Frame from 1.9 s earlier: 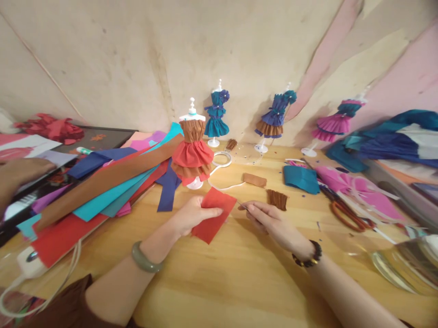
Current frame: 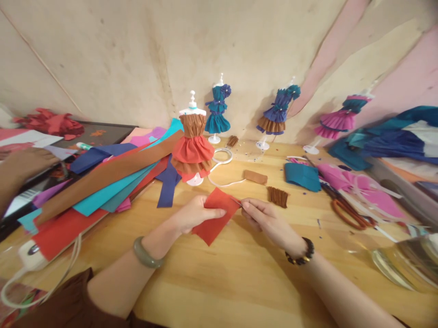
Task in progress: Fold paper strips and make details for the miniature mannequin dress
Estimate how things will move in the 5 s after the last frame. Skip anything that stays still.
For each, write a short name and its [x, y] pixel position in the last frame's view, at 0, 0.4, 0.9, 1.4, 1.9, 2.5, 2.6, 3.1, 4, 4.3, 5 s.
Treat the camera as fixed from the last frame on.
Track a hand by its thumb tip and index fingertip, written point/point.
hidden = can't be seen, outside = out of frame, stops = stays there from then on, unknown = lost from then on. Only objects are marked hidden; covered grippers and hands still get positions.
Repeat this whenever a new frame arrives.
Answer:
red paper piece: [216, 216] [216, 218] [216, 219] [217, 221] [217, 235] [225, 209] [232, 233] [229, 246] [225, 217] [224, 217] [214, 212]
small black thread snips: [242, 204] [242, 205] [243, 205] [242, 205] [244, 210] [266, 191] [259, 195] [238, 213] [253, 199] [253, 200] [242, 198]
left hand: [228, 213]/[229, 209] [229, 215]/[231, 211] [231, 216]/[232, 212] [231, 219]/[233, 213] [231, 236]/[233, 233] [222, 214]/[224, 204] [224, 234]/[231, 217] [224, 243]/[232, 202] [222, 202]/[220, 203] [222, 201]/[222, 201] [219, 197]/[220, 192]
right hand: [243, 202]/[250, 218] [243, 203]/[247, 219] [242, 202]/[247, 217] [243, 200]/[243, 215] [233, 216]/[232, 217] [253, 195]/[251, 197] [248, 201]/[243, 203] [230, 221]/[226, 212] [237, 204]/[240, 194] [237, 205]/[239, 195] [249, 197]/[239, 196]

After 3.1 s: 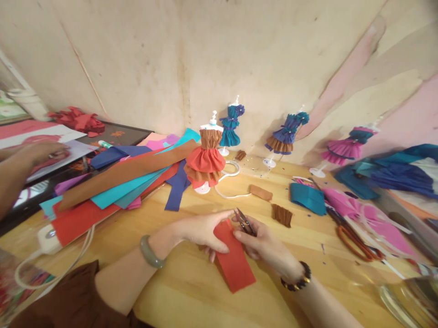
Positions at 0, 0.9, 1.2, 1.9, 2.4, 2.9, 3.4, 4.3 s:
red paper piece: [233, 256] [231, 227] [229, 227] [221, 220] [222, 220] [223, 223] [224, 226] [229, 228]
small black thread snips: [245, 224] [260, 212] [260, 213] [248, 210] [260, 204] [238, 213] [238, 213] [243, 211]
left hand: [229, 252]/[238, 213] [229, 212]/[226, 213] [229, 211]/[228, 210] [227, 206]/[227, 202] [228, 208]/[227, 203] [231, 208]/[231, 206] [233, 210]/[233, 207] [234, 211]/[235, 209]
right hand: [236, 230]/[232, 222] [243, 216]/[246, 207] [243, 216]/[246, 207] [256, 210]/[245, 208] [258, 210]/[258, 197] [240, 216]/[232, 210] stops

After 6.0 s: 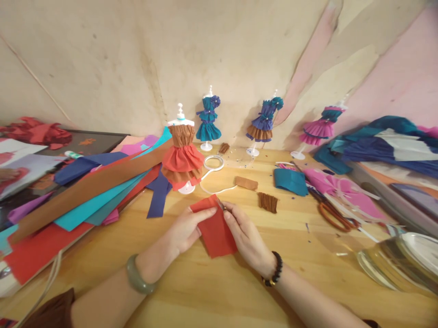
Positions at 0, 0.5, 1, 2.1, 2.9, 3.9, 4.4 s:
red paper piece: [214, 227] [217, 233] [217, 235] [216, 212] [212, 212] [221, 213] [220, 212]
small black thread snips: [221, 205] [225, 205] [229, 202] [258, 191] stops
left hand: [218, 210]/[220, 204] [223, 215]/[224, 208] [224, 216]/[224, 211] [208, 213]/[206, 193] [204, 214]/[206, 202] [209, 219]/[214, 222] [205, 210]/[209, 204]
right hand: [226, 213]/[217, 205] [227, 211]/[218, 203] [232, 206]/[223, 199] [235, 209]/[237, 209] [236, 219]/[231, 202] [232, 222]/[230, 225] [237, 217]/[239, 226]

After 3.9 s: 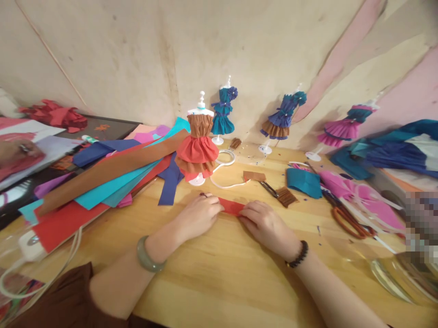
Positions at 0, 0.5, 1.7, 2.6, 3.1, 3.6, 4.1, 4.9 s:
left hand: [218, 211]/[223, 215] [214, 202]/[219, 196] [215, 198]/[216, 188] [215, 197]/[218, 189] [216, 198]/[218, 191] [229, 212]/[232, 205] [232, 218]/[233, 211] [228, 210]/[233, 207]
right hand: [242, 216]/[239, 219] [247, 211]/[248, 221] [248, 205]/[251, 217] [247, 205]/[250, 215] [249, 203]/[252, 215] [248, 204]/[251, 214] [248, 202]/[254, 213] [244, 212]/[238, 210]

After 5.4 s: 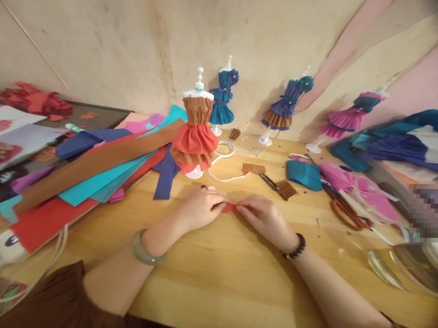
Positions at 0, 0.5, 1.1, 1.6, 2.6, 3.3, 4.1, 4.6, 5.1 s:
red paper piece: [229, 208] [235, 204] [234, 204] [232, 221] [230, 206] [219, 198] [219, 192] [222, 194] [226, 190]
left hand: [225, 204]/[233, 204] [226, 197]/[225, 195] [225, 198]/[221, 198] [231, 211]/[227, 211] [229, 194]/[227, 198] [227, 192]/[225, 192] [229, 199]/[227, 199] [232, 206]/[230, 207] [235, 210]/[234, 201]
right hand: [239, 206]/[236, 210] [249, 201]/[247, 207] [249, 201]/[248, 210] [236, 212]/[231, 213] [235, 206]/[231, 210] [236, 207]/[229, 210] [244, 208]/[238, 196] [239, 219]/[233, 217] [239, 213]/[234, 214]

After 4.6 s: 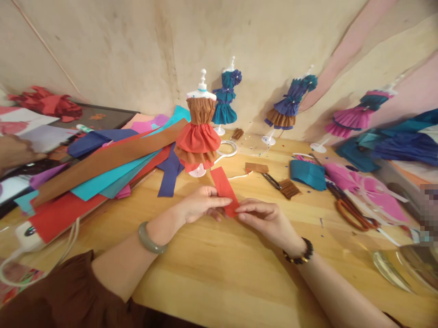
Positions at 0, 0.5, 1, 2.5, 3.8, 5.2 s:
left hand: [234, 203]/[232, 205] [236, 207]/[236, 199] [237, 209]/[233, 202] [237, 214]/[232, 205] [237, 212]/[233, 204] [233, 202]/[229, 193]
right hand: [241, 216]/[235, 214] [241, 210]/[236, 211] [238, 210]/[236, 209] [238, 212]/[238, 208] [240, 209]/[241, 207] [237, 203]/[235, 200]

